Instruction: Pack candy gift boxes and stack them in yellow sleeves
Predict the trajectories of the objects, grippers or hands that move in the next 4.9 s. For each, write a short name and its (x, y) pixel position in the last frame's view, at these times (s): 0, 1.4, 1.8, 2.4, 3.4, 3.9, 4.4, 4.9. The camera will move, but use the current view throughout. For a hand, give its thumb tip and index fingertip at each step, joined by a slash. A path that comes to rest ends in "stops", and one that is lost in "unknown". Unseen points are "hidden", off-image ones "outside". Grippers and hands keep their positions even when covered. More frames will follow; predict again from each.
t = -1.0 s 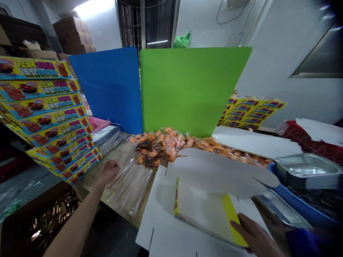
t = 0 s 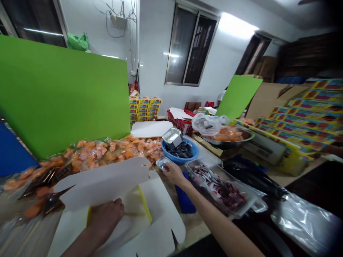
clear-wrapped wooden sticks: (130, 214) hidden hidden (121, 211) stops
small foil tray: (164, 165) (166, 172) (171, 178) (171, 191) (174, 196) (187, 205) (186, 206) (159, 215)
small black wrapped block: hidden hidden hidden hidden (175, 199) (184, 203) (182, 203) (151, 212)
red and white sachet: hidden hidden hidden hidden hidden (208, 172) (214, 168) (159, 224)
left hand: (114, 213)/(122, 214) (162, 167)/(164, 169) (165, 172)/(168, 174) (162, 183)/(166, 187) (168, 189)/(172, 192) (180, 194)/(183, 196) (179, 194)/(182, 197) (144, 204)/(156, 206)
right hand: (166, 173)/(164, 173) (180, 152)/(181, 152) unknown

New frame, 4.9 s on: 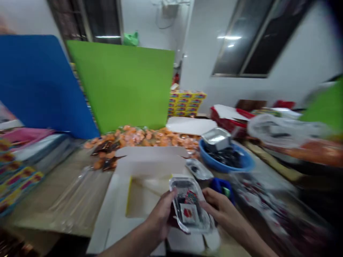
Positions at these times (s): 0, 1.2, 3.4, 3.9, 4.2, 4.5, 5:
small foil tray: (189, 205) (145, 198) hidden hidden (146, 192) stops
small black wrapped block: (182, 198) (141, 192) hidden hidden hidden hidden hidden
red and white sachet: (189, 213) (142, 203) hidden hidden hidden hidden hidden
shiny brown sachet: hidden (112, 198) hidden hidden hidden (147, 198) (147, 198)
orange candy in clear wrapper: hidden hidden hidden hidden (184, 126) (217, 168) (161, 190)
left hand: (177, 189)/(188, 196) (113, 206)/(106, 204) unknown
right hand: (196, 200)/(197, 202) (155, 195)/(149, 187) (175, 137)/(173, 132) (171, 137)/(172, 134) (185, 128)/(187, 125) (213, 168)/(220, 161) (162, 190)/(160, 190)

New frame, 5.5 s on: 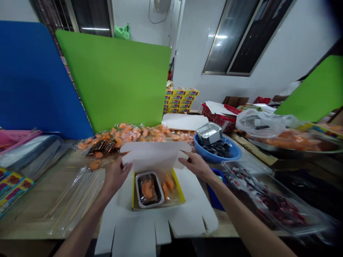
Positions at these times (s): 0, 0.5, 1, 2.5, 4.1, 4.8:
yellow printed candy gift box: (156, 183) (158, 192) (156, 184) (154, 167) (153, 164) (157, 168)
strip of clear tape: hidden hidden hidden hidden (223, 188) (229, 204)
left hand: (130, 165)/(125, 162) (136, 197)/(137, 179) (142, 192)/(144, 175) (136, 156)/(134, 147) (151, 163)/(155, 159) (154, 170)/(159, 164)
right hand: (181, 160)/(180, 161) (177, 196)/(173, 178) (179, 193)/(176, 176) (174, 168)/(170, 160) (225, 189)/(223, 192) (232, 209)/(228, 213)

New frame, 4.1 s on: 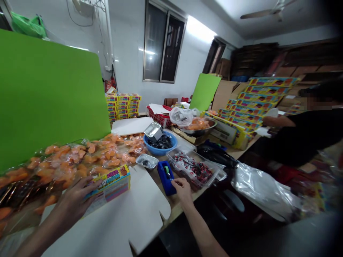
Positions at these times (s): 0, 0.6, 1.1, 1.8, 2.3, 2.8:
yellow printed candy gift box: (109, 186) (112, 188) (118, 198) (115, 195) hidden hidden
strip of clear tape: (171, 179) (176, 191) (112, 210) hidden hidden hidden
left hand: (94, 191)/(101, 183) (98, 199)/(106, 188) (98, 222)/(110, 204) (113, 212)/(106, 197) unknown
right hand: (172, 179)/(172, 183) (178, 194)/(178, 199) (111, 211)/(113, 224) (114, 226)/(116, 220) unknown

